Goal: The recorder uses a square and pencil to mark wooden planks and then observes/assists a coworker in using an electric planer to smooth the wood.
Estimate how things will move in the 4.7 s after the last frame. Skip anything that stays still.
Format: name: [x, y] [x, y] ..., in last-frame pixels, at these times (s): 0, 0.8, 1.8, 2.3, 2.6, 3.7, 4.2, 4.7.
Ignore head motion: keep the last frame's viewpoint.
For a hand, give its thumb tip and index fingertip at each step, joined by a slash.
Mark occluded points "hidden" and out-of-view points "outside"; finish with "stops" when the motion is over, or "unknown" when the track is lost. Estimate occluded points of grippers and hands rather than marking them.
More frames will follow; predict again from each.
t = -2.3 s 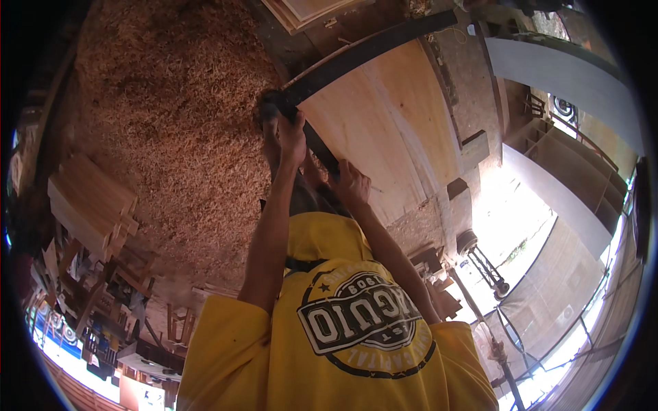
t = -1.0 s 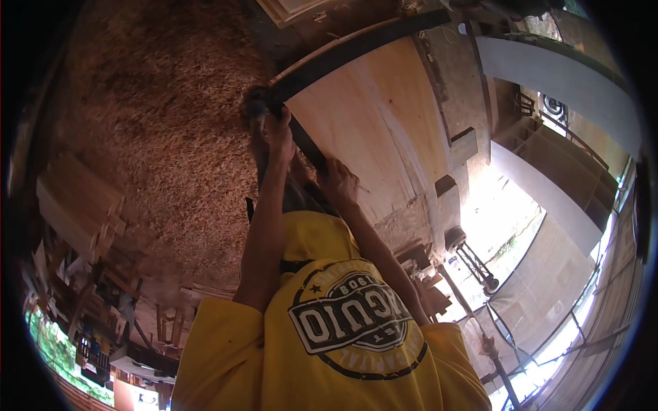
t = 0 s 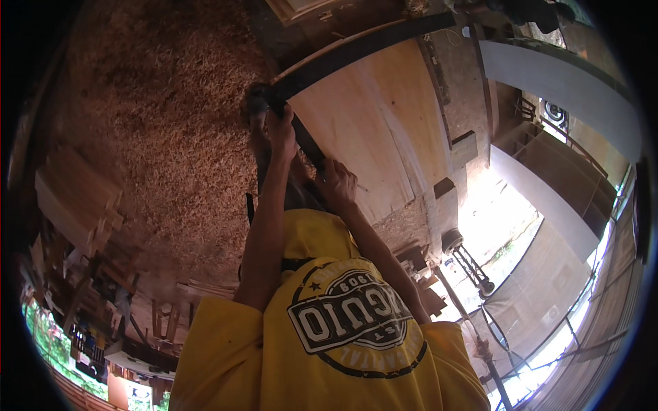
black metal framing square: [337, 59] [337, 55] [331, 61] [337, 59] [335, 59] [331, 65] [334, 65] [322, 72]
pencil: [360, 186] [364, 189] hidden hidden hidden [355, 36] [361, 36] [306, 59]
right hand: [320, 173]/[326, 163] [320, 175]/[328, 165] [319, 172]/[333, 159] [343, 150]/[345, 146] [416, 71]/[395, 76] [372, 24]/[374, 32] [375, 29]/[375, 33] [315, 49]/[314, 51]

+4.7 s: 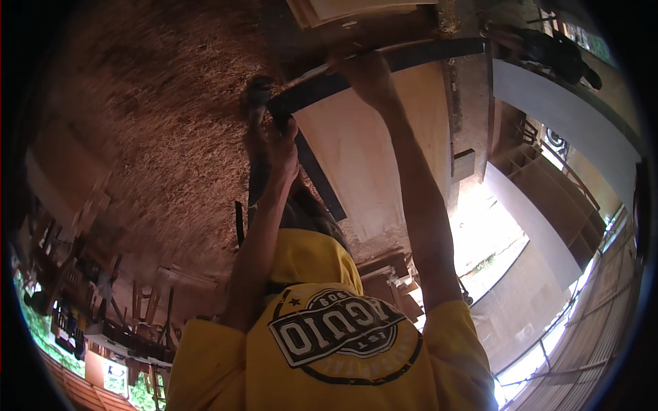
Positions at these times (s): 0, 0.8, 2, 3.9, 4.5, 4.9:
black metal framing square: [334, 82] [337, 82] [351, 76] [373, 80] [388, 101] [430, 146]
pencil: [321, 70] [341, 64] [450, 41] hidden hidden hidden
left hand: [294, 120]/[277, 107] [297, 119]/[282, 105] [298, 120]/[279, 104] [314, 118]/[283, 117] [367, 121]/[372, 137] [443, 192]/[444, 179]
right hand: [334, 60]/[331, 62] [356, 66]/[353, 61] [459, 38]/[454, 36] [486, 67]/[482, 61] [402, 156]/[394, 155] [403, 180]/[388, 188]

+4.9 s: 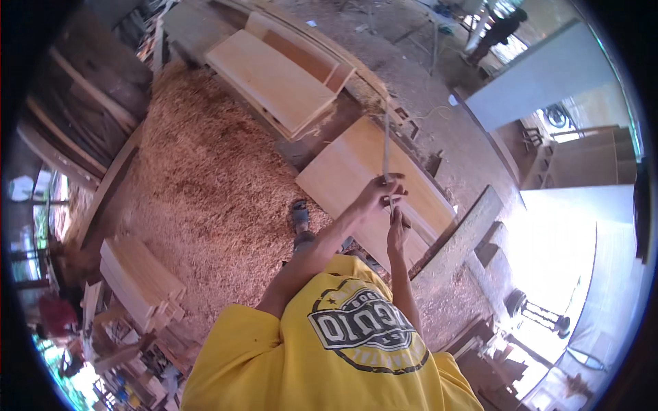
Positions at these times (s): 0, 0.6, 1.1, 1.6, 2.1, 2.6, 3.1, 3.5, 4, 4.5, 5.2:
black metal framing square: [387, 170] [377, 216] [361, 232] [359, 234] [352, 229] [347, 223] [351, 223] [342, 210] [321, 172] [342, 215] [342, 215]
pencil: hidden [433, 264] [428, 250] [424, 240] hidden hidden hidden hidden hidden hidden hidden
yellow-orange wooden plank: [403, 170] [403, 170] [403, 170] [403, 170] [403, 170] [402, 178] [395, 167] [396, 126] [307, 49] hidden hidden
left hand: [396, 182]/[402, 180] [367, 205]/[376, 201] [348, 237]/[349, 235] [344, 218]/[341, 212] [334, 210]/[331, 203] [322, 221]/[321, 198] [331, 222]/[327, 200] [341, 215]/[331, 201] [351, 201]/[349, 199] [350, 199]/[354, 201] [294, 180]/[285, 171]
right hand: [396, 208]/[389, 219] [433, 271]/[438, 279] [424, 248]/[429, 251] [417, 253]/[420, 256] [454, 203]/[457, 203] [435, 196]/[444, 201] [421, 200]/[431, 198] [447, 187]/[461, 193] [353, 52]/[370, 54] [349, 31]/[349, 27] [436, 255]/[442, 259]

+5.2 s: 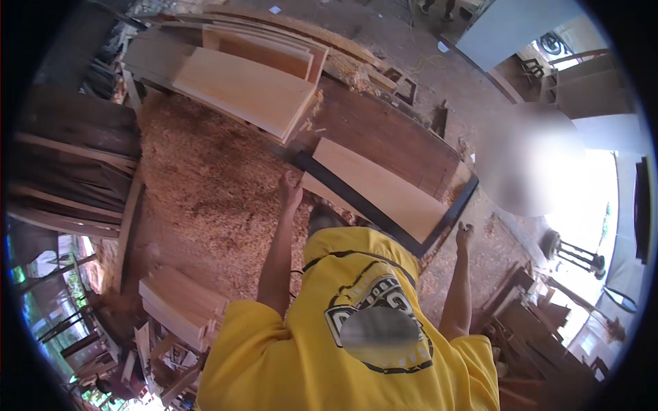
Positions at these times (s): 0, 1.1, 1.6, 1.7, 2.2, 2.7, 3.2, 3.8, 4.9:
pencil: hidden [315, 133] [364, 165] [375, 173] [436, 220] hidden hidden [449, 257] hidden
pale wooden plank: [245, 90] [243, 90] [282, 91] [295, 99] [328, 140] [380, 128] [397, 134] [392, 143] [400, 150]
left hand: [299, 179]/[288, 172] [292, 208]/[290, 204] [279, 153]/[281, 153] [276, 133]/[281, 132] [306, 149]/[302, 141] [382, 136]/[377, 130] [393, 151]/[392, 153] [347, 99]/[332, 85] [330, 124]/[332, 116]
right hand: [460, 220]/[466, 222] [302, 94]/[312, 95] [368, 117]/[380, 111] [378, 139]/[391, 128] [402, 208]/[407, 198] [442, 232]/[448, 226] [431, 255]/[434, 253] [444, 254]/[444, 255] [463, 201]/[454, 203]

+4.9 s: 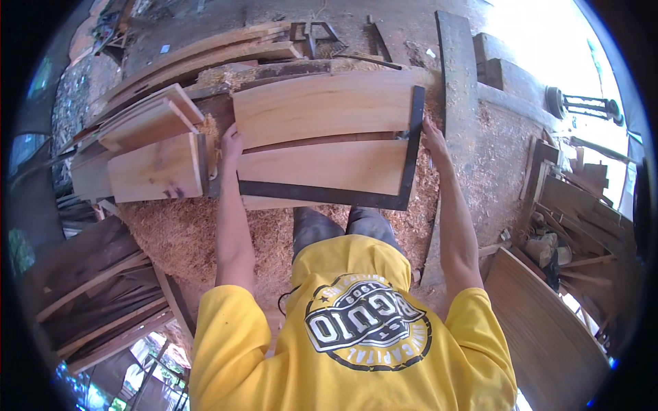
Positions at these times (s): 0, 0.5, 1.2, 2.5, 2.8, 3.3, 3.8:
black metal framing square: [324, 195] [324, 195] [324, 195] [325, 197] [324, 199] [347, 204] [377, 227]
left hand: [242, 132]/[241, 122] [240, 144]/[244, 136] [239, 153]/[240, 144] [237, 184]/[231, 186] [229, 184]/[229, 184] [208, 178]/[221, 166] [276, 171]/[308, 170]
right hand: [425, 119]/[419, 124] [424, 124]/[417, 136] [426, 131]/[415, 137] [397, 145]/[415, 138] [402, 147]/[413, 152] [429, 152]/[429, 161] [417, 203]/[418, 212]

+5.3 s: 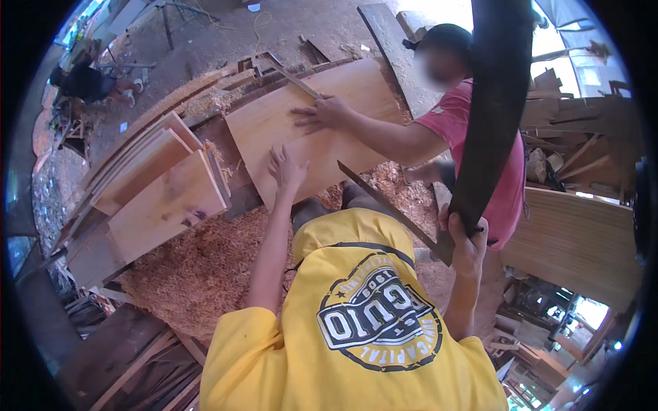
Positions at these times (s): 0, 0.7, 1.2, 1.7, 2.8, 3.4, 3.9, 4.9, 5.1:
black metal framing square: [488, 149] [384, 106] [347, 135] [336, 112] [296, 151] [290, 152] [291, 148] [288, 154] [287, 154]
left hand: [306, 159]/[279, 143] [305, 149]/[280, 123] [296, 133]/[285, 98] [308, 163]/[295, 139] [325, 166]/[306, 152] [330, 176]/[308, 154] stops
right hand: [449, 213]/[442, 217] [435, 209]/[432, 203] [425, 224]/[429, 212] [413, 208]/[416, 198] [401, 202]/[400, 189] [394, 199]/[394, 189] stops

